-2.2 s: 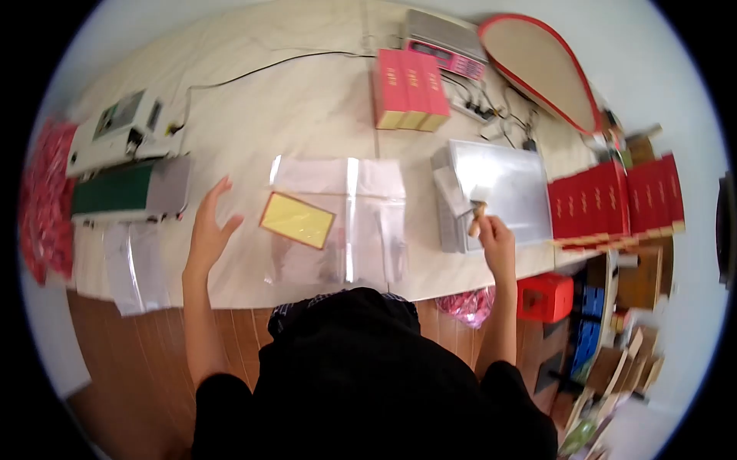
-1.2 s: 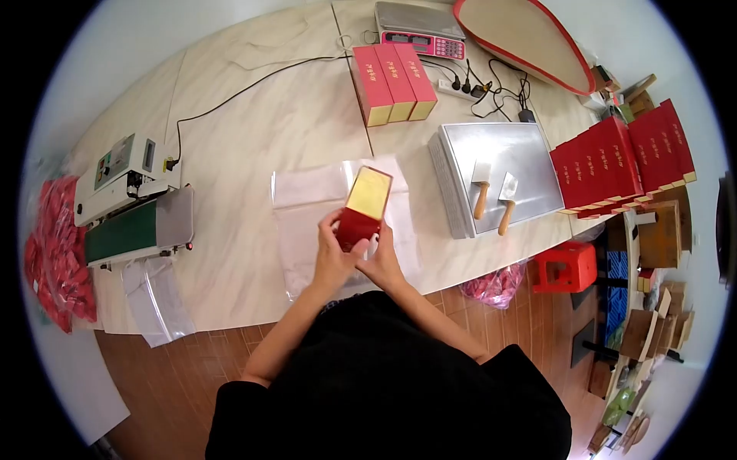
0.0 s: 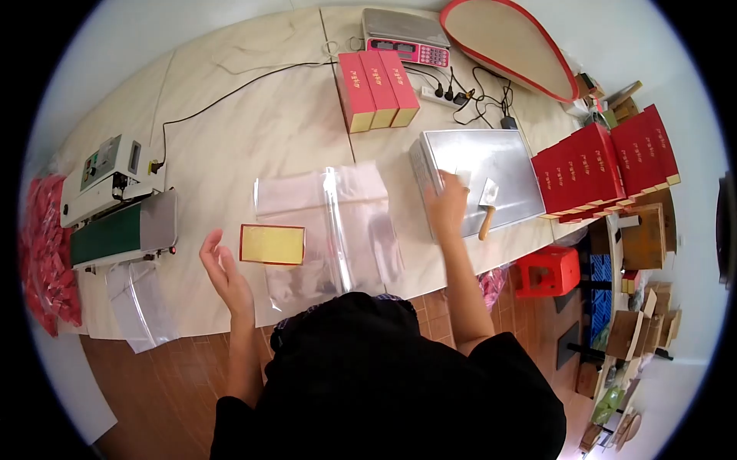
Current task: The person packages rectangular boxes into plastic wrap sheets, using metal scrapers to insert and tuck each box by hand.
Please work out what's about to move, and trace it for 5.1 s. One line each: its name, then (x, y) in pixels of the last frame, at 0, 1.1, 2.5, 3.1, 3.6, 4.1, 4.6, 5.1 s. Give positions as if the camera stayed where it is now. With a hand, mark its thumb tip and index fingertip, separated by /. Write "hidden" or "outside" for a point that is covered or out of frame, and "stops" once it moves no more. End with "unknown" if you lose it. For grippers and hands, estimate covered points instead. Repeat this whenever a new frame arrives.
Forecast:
red box with gold ends, wrapped in film: (273, 245) (274, 243) (270, 242) (266, 244) (254, 254) (262, 248) stops
metal scraper with wooden handle: (459, 184) (347, 251) (311, 237) (343, 218) (294, 238) (290, 248) (290, 254) (310, 254)
left hand: (219, 247)/(221, 232) (286, 249)/(279, 250) (270, 246)/(268, 241) (270, 251)/(267, 245) (242, 268)/(238, 244) (276, 267)/(270, 247) (275, 253)/(270, 252) (271, 246)/(269, 244)
right hand: (428, 186)/(439, 174) (375, 258)/(373, 247) (339, 240)/(336, 233) (372, 228)/(371, 214) (326, 247)/(320, 232) (319, 254)/(311, 239) (314, 256)/(308, 246) (339, 259)/(333, 247)

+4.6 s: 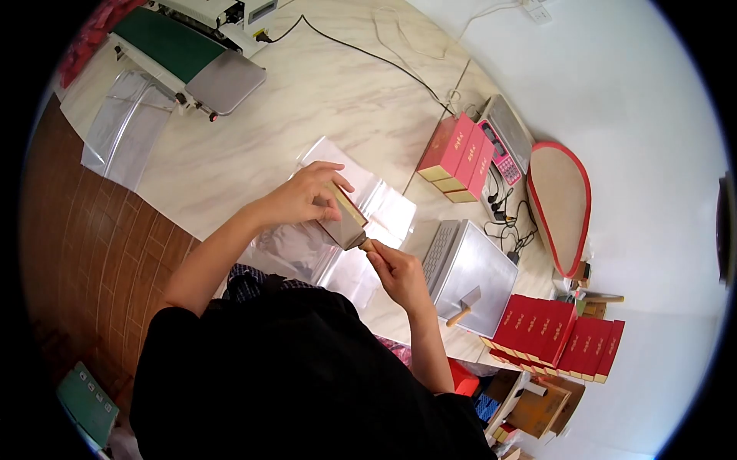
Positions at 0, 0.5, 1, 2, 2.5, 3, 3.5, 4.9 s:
metal scraper with wooden handle: (351, 235) (366, 248) (341, 253) (367, 251) (360, 243) (338, 218) (341, 222) (469, 248)
left hand: (338, 222)/(331, 216) (337, 213)/(334, 209) (338, 212)/(334, 207) (290, 157)/(313, 161) (287, 153)/(317, 163) (281, 154)/(309, 167) (280, 153)/(306, 169) (314, 180)/(308, 167)
right hand: (370, 254)/(369, 241) (387, 272)/(388, 259) (366, 275)/(366, 260) (385, 277)/(387, 263) (381, 267)/(382, 254) (352, 243)/(357, 226) (356, 251)/(361, 232) (470, 262)/(461, 263)

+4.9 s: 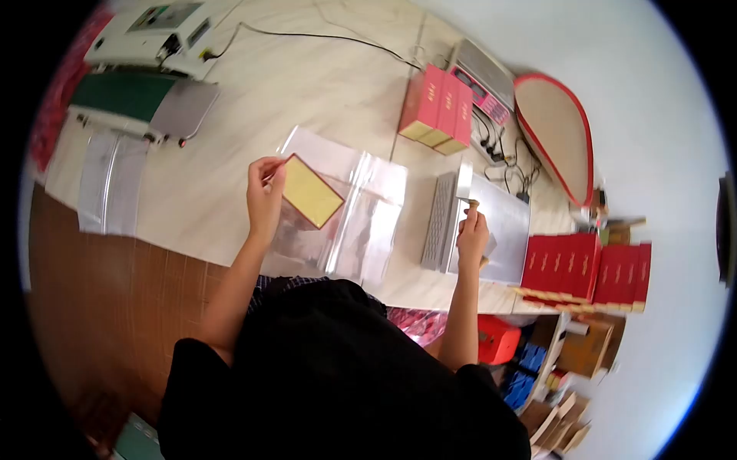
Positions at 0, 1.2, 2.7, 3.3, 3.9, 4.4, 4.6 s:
red box with gold ends, wrapped in film: (309, 192) (318, 139) (406, 92) stops
metal scraper with wooden handle: (466, 195) (471, 233) stops
left hand: (282, 169)/(275, 159) (259, 128)/(282, 129) (271, 182)/(278, 183) (271, 179)/(278, 179) (361, 228)/(363, 227) (378, 246)/(377, 244) (413, 242)/(411, 240)
right hand: (471, 210)/(461, 213) (332, 152)/(350, 142) (390, 130)/(391, 126) (429, 158)/(435, 149) (578, 272)/(598, 280) (584, 261)/(598, 261) (584, 262)/(602, 256)

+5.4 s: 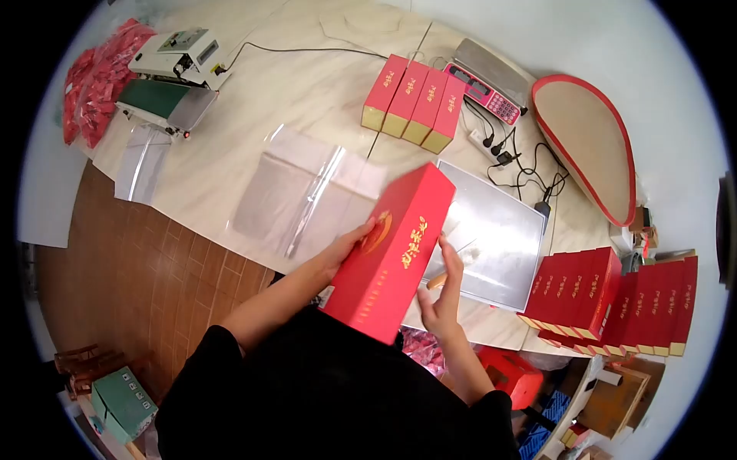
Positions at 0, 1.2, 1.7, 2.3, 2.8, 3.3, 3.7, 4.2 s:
red box with gold lettering: (391, 251) (298, 186) (300, 191) (304, 196) stops
left hand: (371, 222)/(394, 234) (265, 172)/(256, 149) (265, 172)/(262, 149) (265, 170)/(262, 143) (249, 182)/(245, 155) (252, 191)/(255, 167) (263, 188)/(267, 166) (281, 147)/(282, 125)
right hand: (393, 296)/(435, 252) (276, 194)/(303, 173) (277, 197)/(301, 172) (280, 197)/(302, 174) (264, 199)/(276, 174) (230, 206)/(257, 180) (234, 204)/(264, 182) (263, 222)/(265, 227)

